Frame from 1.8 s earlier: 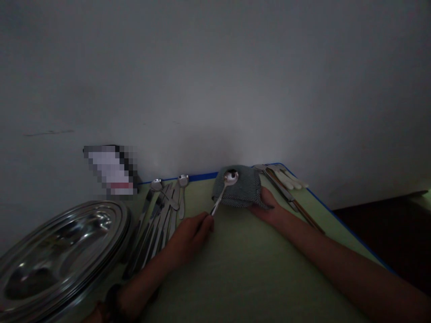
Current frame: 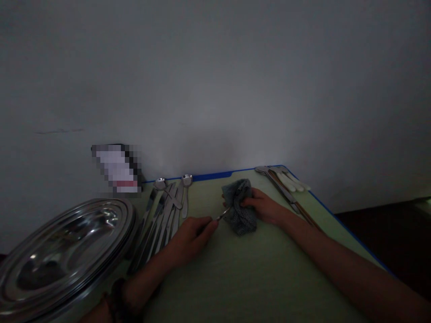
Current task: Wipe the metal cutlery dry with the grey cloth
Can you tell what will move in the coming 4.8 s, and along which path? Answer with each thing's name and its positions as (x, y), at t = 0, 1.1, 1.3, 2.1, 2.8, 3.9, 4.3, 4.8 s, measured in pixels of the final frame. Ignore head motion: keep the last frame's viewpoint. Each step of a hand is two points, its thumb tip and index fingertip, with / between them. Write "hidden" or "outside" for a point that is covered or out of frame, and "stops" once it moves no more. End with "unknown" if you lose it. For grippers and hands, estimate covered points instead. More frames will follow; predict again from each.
round metal spoon: (223, 214) (220, 216) (219, 214) (213, 216) (213, 214) stops
grey cloth: (239, 205) (238, 204) (237, 204) (221, 192) (224, 194) (223, 198) (222, 194) (225, 192)
left hand: (218, 223)/(209, 240) (217, 220)/(209, 237) (216, 218)/(207, 236) (216, 221)/(219, 229) (216, 220)/(213, 237) (213, 214)/(211, 234) (217, 217)/(211, 237) (215, 218)/(209, 240)
right hand: (240, 206)/(231, 195) (235, 196)/(230, 194) (232, 193)/(231, 197) (222, 184)/(214, 189) (223, 183)/(215, 192) (220, 184)/(218, 189) (218, 185)/(218, 183) (225, 179)/(218, 188)

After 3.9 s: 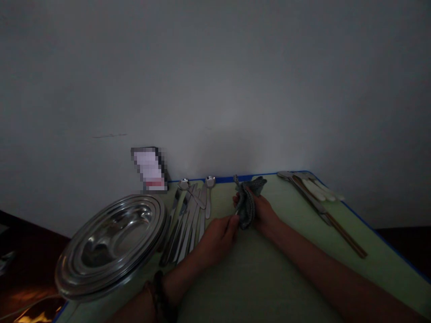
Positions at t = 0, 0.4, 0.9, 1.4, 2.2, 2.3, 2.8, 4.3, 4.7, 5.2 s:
round metal spoon: (237, 213) (236, 215) (238, 213) (231, 207) (241, 217) (242, 218) (246, 224) (245, 218) (243, 221) (244, 224)
left hand: (239, 216)/(237, 235) (242, 219)/(236, 238) (241, 220)/(234, 240) (237, 214)/(237, 227) (244, 227)/(239, 242) (243, 228)/(239, 243) (247, 240)/(241, 250) (244, 237)/(241, 240) (240, 239)/(236, 243) (239, 245)/(240, 246)
right hand: (245, 186)/(242, 191) (242, 187)/(241, 185) (250, 181)/(241, 190) (240, 188)/(233, 192) (252, 178)/(244, 183) (250, 179)/(243, 185) (250, 180)/(244, 188) (248, 180)/(243, 185) (244, 186)/(243, 184) (254, 178)/(245, 189)

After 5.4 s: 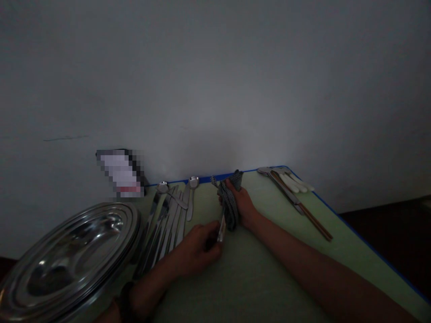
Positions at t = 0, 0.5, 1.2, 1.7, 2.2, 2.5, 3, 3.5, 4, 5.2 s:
round metal spoon: (223, 223) (217, 215) (224, 219) (223, 223) (201, 201) (213, 224) (239, 206) (229, 211) (230, 209) (226, 209)
grey cloth: (230, 199) (226, 203) (230, 195) (226, 199) (220, 206) (244, 227) (279, 205) (258, 211) (271, 209) (261, 209)
left hand: (220, 244)/(220, 246) (220, 228)/(219, 232) (225, 235)/(222, 241) (227, 233)/(222, 239) (204, 204)/(209, 222) (210, 207)/(214, 237) (215, 210)/(219, 208) (214, 211)/(217, 211) (214, 209)/(215, 210) (213, 208)/(212, 206)
right hand: (227, 180)/(221, 188) (221, 186)/(217, 190) (229, 179)/(223, 187) (222, 184)/(217, 194) (210, 202)/(213, 207) (221, 224)/(232, 226) (255, 204)/(263, 203) (238, 212)/(250, 214) (246, 208)/(258, 211) (240, 209)/(251, 210)

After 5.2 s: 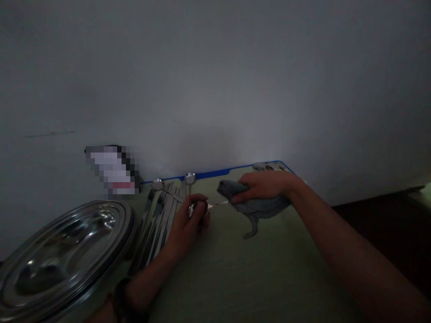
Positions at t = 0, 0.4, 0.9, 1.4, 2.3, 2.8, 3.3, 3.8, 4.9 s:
round metal spoon: (220, 204) (189, 203) (188, 200) (199, 208) (211, 218) (212, 211) (215, 208) (210, 211) (214, 214)
grey cloth: (255, 203) (238, 212) (234, 182) (220, 190) (218, 194) (218, 191) (226, 190) (219, 193) (221, 192)
left hand: (207, 203)/(207, 202) (204, 204)/(203, 202) (195, 199)/(200, 205) (203, 206)/(208, 220) (216, 212)/(219, 224) (220, 217)/(219, 229) (219, 216)/(216, 235) (214, 211)/(211, 236) (219, 219)/(213, 242)
right hand: (234, 203)/(245, 205) (217, 209)/(230, 212) (223, 174)/(223, 182) (221, 180)/(214, 177) (218, 179)/(211, 188) (217, 180)/(214, 179) (226, 174)/(215, 177) (214, 184)/(212, 182) (220, 177)/(216, 183)

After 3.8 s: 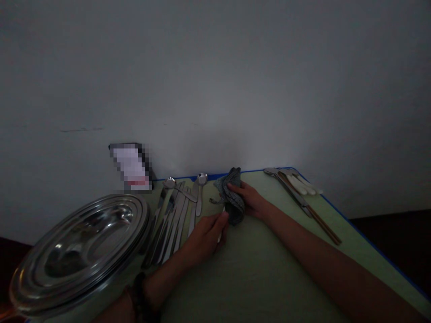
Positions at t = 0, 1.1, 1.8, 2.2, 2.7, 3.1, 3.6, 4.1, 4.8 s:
round metal spoon: (224, 212) (227, 215) (227, 216) (233, 212) (231, 212) (224, 207) (223, 201) (227, 215) (226, 214)
grey cloth: (232, 195) (234, 193) (233, 194) (242, 186) (238, 188) (228, 201) (224, 203) (233, 192) (233, 191)
left hand: (227, 212)/(224, 237) (233, 220)/(226, 243) (234, 223)/(228, 244) (236, 233)/(230, 252) (234, 225)/(229, 247) (228, 215)/(227, 234) (224, 213)/(225, 229) (232, 223)/(231, 237) (231, 217)/(230, 232)
right hand: (227, 185)/(225, 183) (233, 179)/(228, 184) (231, 181)/(228, 184) (241, 173)/(236, 178) (235, 176)/(233, 179) (223, 188)/(221, 191) (219, 193)/(218, 195) (231, 182)/(230, 181) (233, 180)/(227, 183)

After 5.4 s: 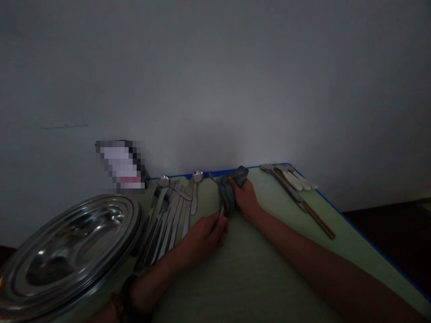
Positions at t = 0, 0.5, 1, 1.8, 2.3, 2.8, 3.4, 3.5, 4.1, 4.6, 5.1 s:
round metal spoon: (223, 210) (221, 207) (219, 207) (220, 207) (226, 213) (223, 209) (220, 204) (215, 201) (221, 207) (216, 195) (224, 181)
grey cloth: (230, 188) (230, 191) (229, 192) (230, 195) (236, 188) (234, 190) (231, 195) (223, 199) (228, 193) (234, 183) (235, 198)
left hand: (228, 219)/(224, 234) (225, 214)/(224, 230) (225, 213)/(222, 228) (222, 211)/(222, 227) (230, 222)/(227, 237) (226, 219)/(230, 228) (219, 210)/(220, 227) (216, 208)/(218, 225) (224, 216)/(220, 235) (212, 208)/(214, 227) (216, 208)/(218, 228)
right hand: (229, 177)/(228, 180) (228, 178)/(223, 183) (227, 178)/(224, 183) (226, 181)/(223, 186) (238, 174)/(232, 181) (232, 176)/(228, 182) (226, 180)/(224, 184) (218, 188)/(217, 191) (225, 179)/(222, 187) (236, 172)/(233, 173) (224, 179)/(213, 171)

